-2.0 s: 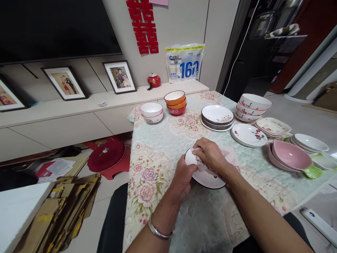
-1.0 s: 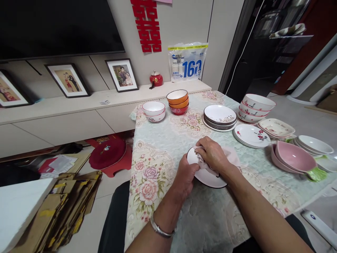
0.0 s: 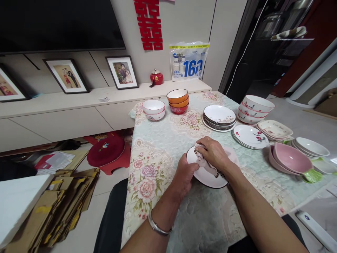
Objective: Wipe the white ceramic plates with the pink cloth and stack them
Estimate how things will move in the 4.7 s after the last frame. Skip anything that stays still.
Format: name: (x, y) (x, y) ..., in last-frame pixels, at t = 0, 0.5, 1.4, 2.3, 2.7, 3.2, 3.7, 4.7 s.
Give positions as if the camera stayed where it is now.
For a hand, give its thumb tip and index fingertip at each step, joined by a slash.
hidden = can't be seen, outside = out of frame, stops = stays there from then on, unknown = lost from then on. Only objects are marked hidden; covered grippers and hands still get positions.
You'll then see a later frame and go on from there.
white plate with brown flower pattern: (208, 167) (208, 167) (207, 167) (208, 167) (208, 167) (208, 167) (205, 162) (197, 159)
pink cloth: (212, 164) (212, 165) (213, 165) (213, 164) (218, 160) (215, 162) (214, 160) (227, 168)
left hand: (199, 169)/(197, 153) (200, 168)/(198, 153) (200, 168)/(198, 153) (199, 168)/(197, 153) (199, 168)/(197, 152) (199, 168)/(197, 152) (199, 169)/(196, 148) (196, 157)/(189, 144)
right hand: (198, 146)/(196, 145) (198, 146)/(196, 145) (198, 146)/(196, 146) (197, 147)/(195, 145) (204, 144)/(203, 144) (201, 146)/(200, 146) (204, 143)/(203, 142) (200, 143)/(200, 142)

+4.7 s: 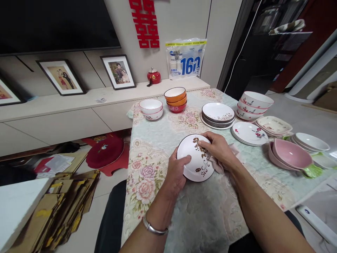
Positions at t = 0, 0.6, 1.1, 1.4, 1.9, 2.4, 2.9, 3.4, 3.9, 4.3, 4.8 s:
left hand: (194, 156)/(188, 143) (196, 158)/(191, 146) (196, 158)/(191, 145) (196, 158)/(191, 145) (195, 157)/(190, 145) (195, 157)/(190, 145) (190, 152)/(183, 142) (193, 153)/(190, 144) (191, 149)/(184, 143) (195, 155)/(190, 145) (197, 156)/(191, 146)
right hand: (199, 141)/(199, 140) (200, 143)/(201, 143) (205, 145)/(200, 143) (204, 146)/(200, 143) (201, 147)/(199, 143) (203, 147)/(199, 142) (200, 143)/(199, 141) (202, 142)/(200, 137) (200, 145)/(197, 141) (201, 144)/(199, 140) (198, 147)/(198, 143)

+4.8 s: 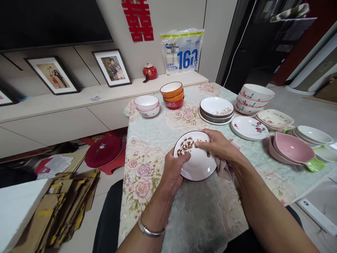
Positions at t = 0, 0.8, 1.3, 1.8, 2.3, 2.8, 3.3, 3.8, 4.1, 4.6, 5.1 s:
right hand: (196, 143)/(195, 140) (195, 142)/(197, 141) (197, 142)/(197, 142) (197, 144)/(198, 145) (196, 142)/(192, 137) stops

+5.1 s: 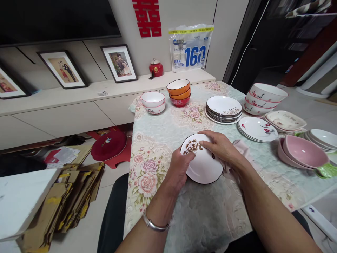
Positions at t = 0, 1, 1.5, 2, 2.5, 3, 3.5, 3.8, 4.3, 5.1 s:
pink cloth: (236, 157) (236, 157) (236, 157) (217, 160) (214, 165) (223, 164) (221, 164) (213, 170) (214, 170) (225, 160)
left hand: (198, 155)/(198, 145) (197, 156)/(198, 146) (196, 156)/(196, 147) (197, 152)/(195, 143) (189, 141)/(195, 143) (182, 139)/(195, 145) (184, 140)/(197, 145) (183, 140)/(196, 144) (186, 141)/(197, 145) (196, 147)/(194, 144)
right hand: (202, 141)/(197, 135) (213, 150)/(212, 148) (226, 137)/(218, 131) (201, 151)/(194, 146) (201, 148)/(196, 147) (205, 147)/(198, 146) (203, 146)/(196, 144) (193, 154)/(183, 151) (193, 150)/(184, 147) (208, 142)/(203, 142)

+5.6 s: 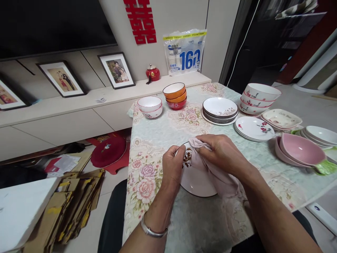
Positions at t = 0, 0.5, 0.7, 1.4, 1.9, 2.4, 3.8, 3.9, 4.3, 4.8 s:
white plate with brown flower pattern: (199, 169) (199, 169) (198, 158) (204, 152) (203, 151) (201, 148) stops
pink cloth: (216, 171) (218, 171) (217, 162) (217, 162) (219, 160) (216, 168) stops
left hand: (186, 146)/(185, 155) (188, 148)/(187, 153) (189, 153)/(188, 147) (197, 159)/(196, 149) (198, 157)/(197, 149) (195, 150)/(197, 153) (198, 161)/(199, 150) stops
right hand: (202, 147)/(198, 151) (201, 146)/(196, 149) (205, 137)/(201, 135) (202, 141)/(200, 135) (207, 142)/(204, 137) (200, 156)/(194, 156) (198, 156)/(192, 155) (197, 155)/(192, 155) stops

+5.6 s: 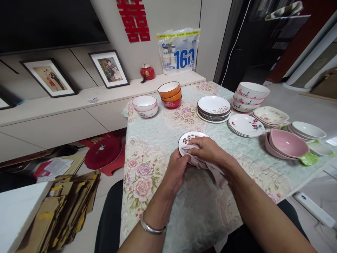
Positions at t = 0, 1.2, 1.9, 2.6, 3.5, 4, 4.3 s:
white plate with brown flower pattern: (196, 146) (199, 152) (198, 149) (202, 159) (203, 160) (201, 159) (199, 155)
pink cloth: (209, 165) (207, 159) (215, 157) (207, 158) (201, 157) (213, 160) (213, 161)
left hand: (193, 158)/(194, 148) (192, 162)/(193, 148) (191, 158)/(187, 141) (194, 165)/(196, 146) (196, 166)/(196, 147) (196, 167)/(197, 144) (195, 159)/(191, 142)
right hand: (190, 150)/(188, 152) (196, 141)/(194, 141) (204, 135)/(205, 135) (195, 138)/(193, 139) (191, 142)/(189, 143) (201, 134)/(201, 133) (202, 133)/(202, 135)

